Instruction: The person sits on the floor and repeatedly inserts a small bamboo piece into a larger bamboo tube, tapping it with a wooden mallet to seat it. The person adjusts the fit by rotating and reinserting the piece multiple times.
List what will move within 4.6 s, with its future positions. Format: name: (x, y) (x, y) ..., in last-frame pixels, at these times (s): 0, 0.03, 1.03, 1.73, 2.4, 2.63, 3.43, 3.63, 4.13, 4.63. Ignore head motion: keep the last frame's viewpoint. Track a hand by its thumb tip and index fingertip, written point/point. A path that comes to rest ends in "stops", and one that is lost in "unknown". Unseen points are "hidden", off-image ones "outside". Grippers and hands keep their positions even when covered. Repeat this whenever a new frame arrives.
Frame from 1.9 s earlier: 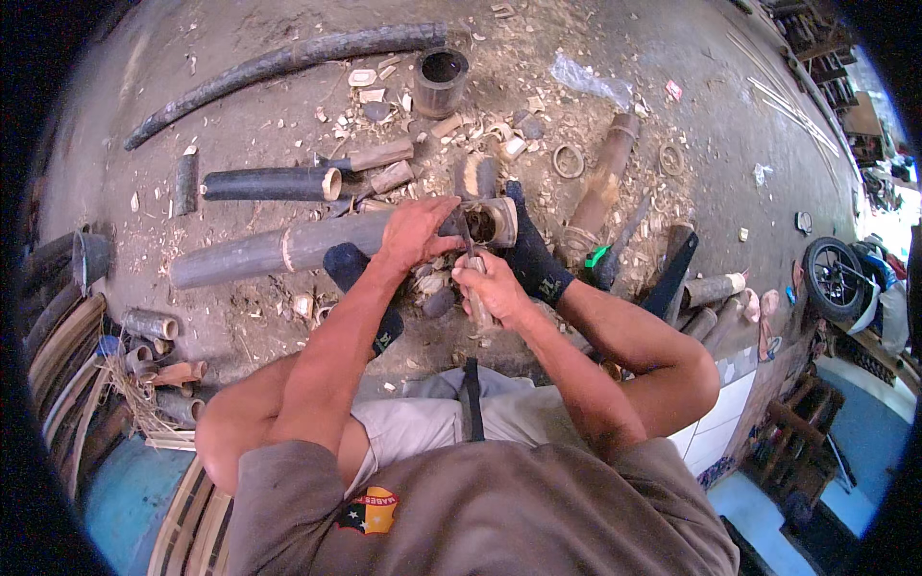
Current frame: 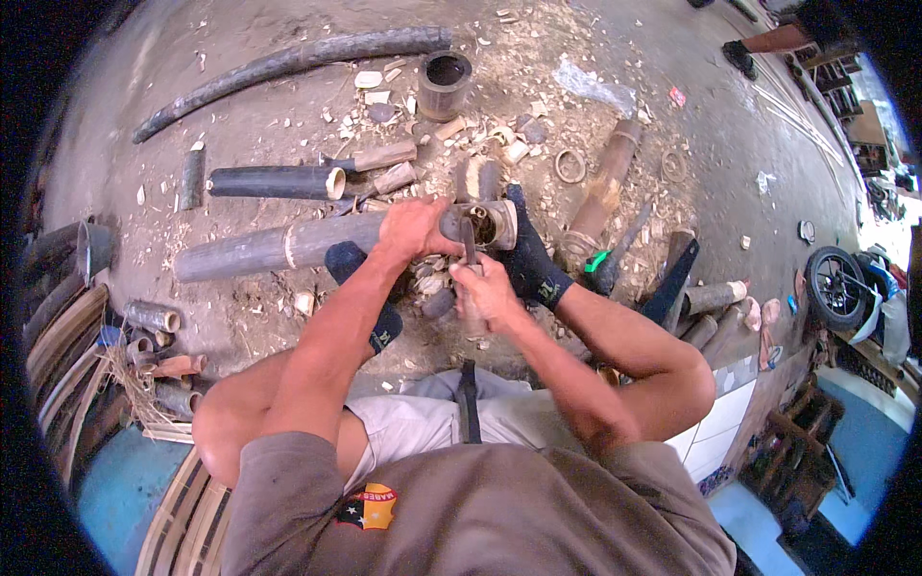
curved carving knife: (470, 262) (467, 266) (445, 321) (452, 322) stops
narrow chisel with wooden handle: (382, 183) (382, 183) (382, 183) (382, 183) (385, 179) (383, 163) (389, 58) (373, 56) (416, 103) (528, 262)
thick brown bamboo mallet: (604, 187) (604, 187) (604, 187) (604, 187) (605, 187) (600, 188) (594, 179) (610, 184) (709, 255) (669, 315)
left hand: (458, 251)/(444, 209) (455, 247)/(444, 208) (459, 251)/(448, 196) (467, 247)/(452, 208) (395, 191)/(385, 172) (401, 175)/(381, 153) (410, 41)/(386, 38) (368, 32)/(359, 42) (425, 78)/(423, 78) (554, 274)/(566, 239)
right hand: (458, 270)/(461, 270) (451, 260)/(453, 262) (455, 347)/(459, 321) (473, 316)/(482, 300) (602, 207)/(622, 205) (583, 202)/(607, 205) (586, 200)/(601, 191) (603, 194)/(606, 191) (675, 296)/(669, 256) (616, 385)/(630, 334)

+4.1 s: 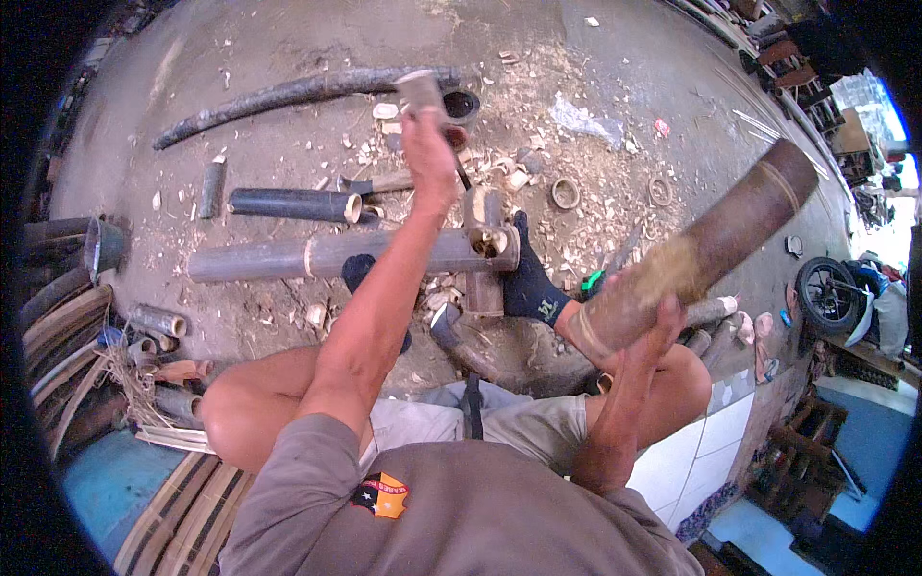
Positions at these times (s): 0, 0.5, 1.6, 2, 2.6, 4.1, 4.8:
narrow chisel with wooden handle: (438, 132) (530, 276) (513, 254) (512, 263) (510, 269) (510, 276) (494, 251)
thick brown bamboo mallet: (691, 259) (659, 310) (609, 288) (593, 299) (583, 306) (568, 310) (546, 276)
left hand: (445, 113)/(441, 113) (554, 293)/(564, 258) (538, 276)/(536, 253) (536, 289)/(541, 260) (530, 287)/(531, 261) (513, 292)/(528, 262) (523, 257)/(518, 234)
right hand: (664, 297)/(657, 267) (616, 378)/(626, 338) (545, 347)/(581, 320) (561, 347)/(582, 328) (553, 358)/(573, 335) (541, 367)/(562, 340) (527, 337)/(556, 309)

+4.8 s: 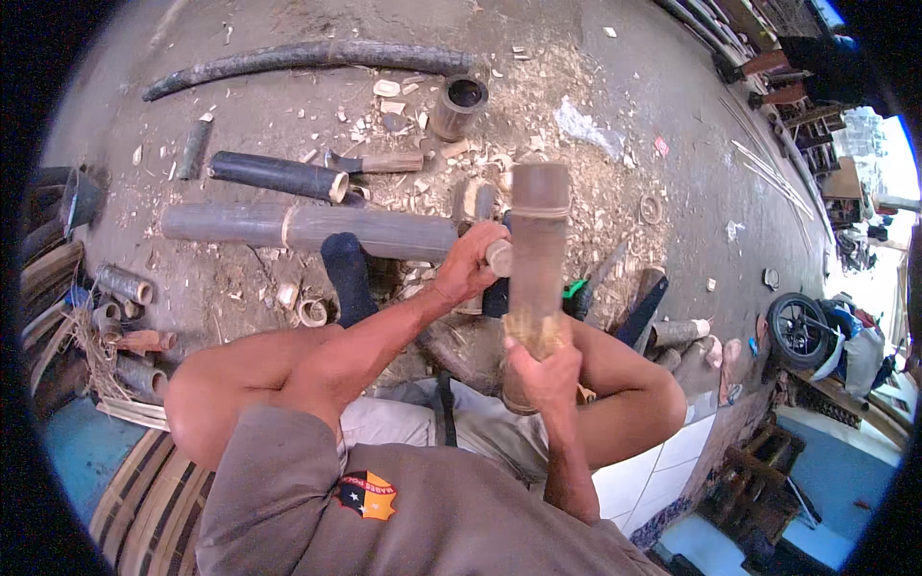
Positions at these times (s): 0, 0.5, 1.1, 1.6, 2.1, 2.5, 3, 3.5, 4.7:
narrow chisel with wooden handle: (490, 252) (505, 221) (504, 236) (518, 268) (506, 271) (513, 240) (516, 254) (488, 210) (516, 255)
thick brown bamboo mallet: (536, 282) (602, 250) (576, 280) (575, 312) (553, 300) (617, 277) (567, 270) (545, 264) (638, 296)
left hand: (513, 259)/(511, 235) (513, 235)/(513, 212) (518, 251)/(514, 224) (536, 292)/(539, 267) (521, 291)/(519, 269) (530, 258)/(523, 234) (542, 273)/(538, 248) (510, 219)/(500, 207) (531, 273)/(527, 252)
right hand: (510, 342)/(541, 316) (522, 307)/(557, 280) (542, 328)/(559, 308) (544, 367)/(567, 347) (529, 350)/(555, 331) (548, 334)/(579, 312) (547, 324)/(566, 299) (534, 315)/(557, 293) (549, 357)/(580, 323)

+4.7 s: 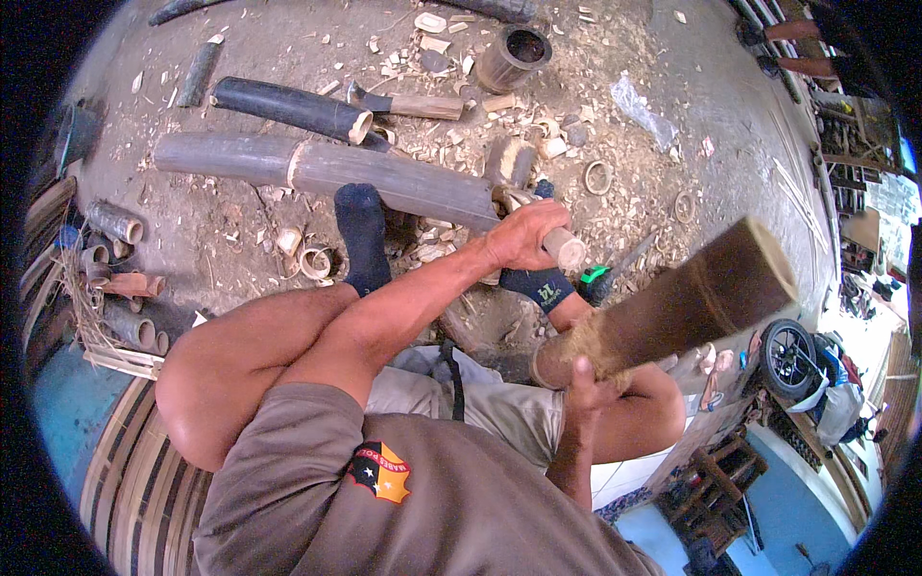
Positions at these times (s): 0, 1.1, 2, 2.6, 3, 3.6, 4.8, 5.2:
narrow chisel with wooden handle: (546, 235) (487, 162) (483, 184) (503, 157) (515, 155) (508, 165) (454, 182) (452, 182)
thick brown bamboo mallet: (666, 310) (602, 267) (554, 228) (599, 195) (632, 238) (573, 221) (565, 292) (572, 288)
left hand: (558, 256)/(559, 234) (524, 181)/(513, 158) (515, 202)/(514, 173) (523, 177)/(524, 148) (536, 180)/(526, 162) (519, 190)/(525, 178) (443, 206)/(481, 161) (453, 219)/(464, 175)
right hand: (564, 352)/(601, 322) (568, 319)/(596, 295) (542, 302)/(604, 249) (564, 260)/(627, 211) (590, 282)/(661, 244) (553, 281)/(618, 240) (542, 335)/(584, 297) (546, 330)/(587, 298)

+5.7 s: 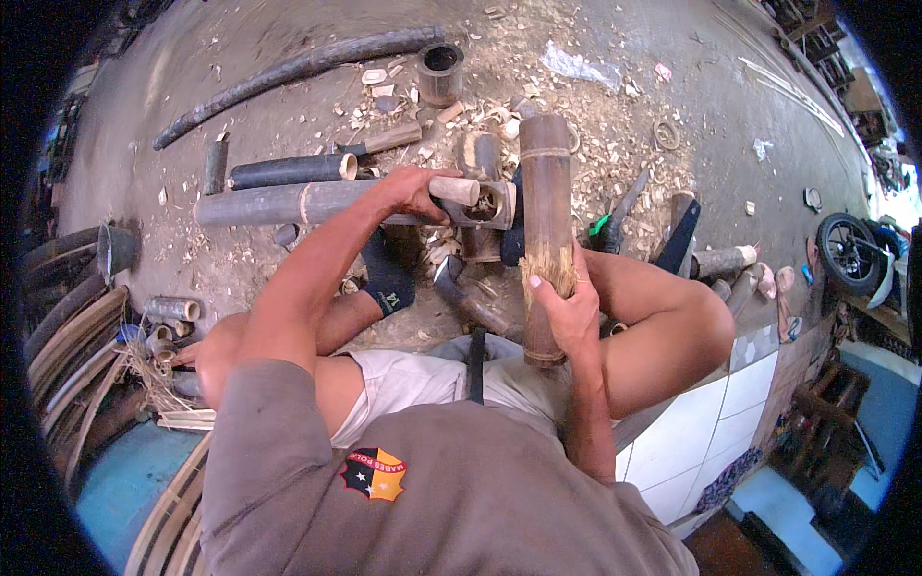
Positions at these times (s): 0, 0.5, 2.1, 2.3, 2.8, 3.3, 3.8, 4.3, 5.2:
narrow chisel with wooden handle: (439, 187) (453, 201) (454, 137) (462, 147) (466, 160) (468, 147) (464, 152) (466, 157) (468, 148)
thick brown bamboo mallet: (547, 235) (555, 230) (590, 211) (580, 225) (565, 214) (567, 201) (560, 199) (560, 150) (443, 171)
left hand: (439, 227)/(455, 178) (447, 216)/(461, 171) (481, 129)/(465, 117) (494, 149)/(488, 153) (496, 163)/(492, 166) (487, 143)/(468, 137) (491, 149)/(482, 147) (490, 156)/(481, 154) (491, 200)/(482, 169)
right hand: (534, 279)/(569, 237) (541, 271)/(575, 235) (561, 280)/(593, 236) (556, 293)/(584, 248) (546, 279)/(577, 230) (547, 267)/(581, 216) (544, 266)/(578, 216) (538, 218)/(587, 148) (496, 251)/(495, 166)

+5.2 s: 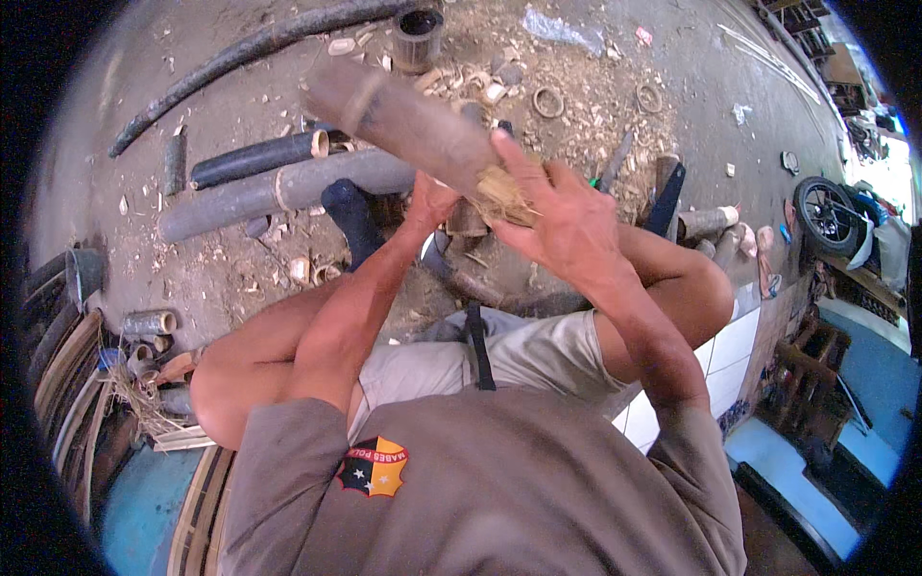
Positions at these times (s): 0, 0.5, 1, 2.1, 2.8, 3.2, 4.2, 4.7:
narrow chisel with wooden handle: (455, 120) (456, 114) (534, 156) (506, 166) (516, 190) (511, 188) (463, 134) (452, 140)
thick brown bamboo mallet: (439, 147) (605, 146) (646, 192) (565, 172) (610, 204) (577, 214) (581, 168) (498, 109)
left hand: (480, 173)/(467, 142) (491, 116)/(474, 103) (563, 165)/(539, 137) (538, 175)/(521, 154) (535, 197)/(523, 180) (523, 194)/(509, 174) (492, 139)/(479, 129) (481, 148)/(474, 133)
right hand: (499, 230)/(499, 140) (564, 241)/(621, 184) (610, 265)/(633, 234) (554, 233)/(584, 187) (551, 269)/(589, 233) (541, 275)/(587, 234) (550, 245)/(582, 198) (495, 182)/(531, 92)

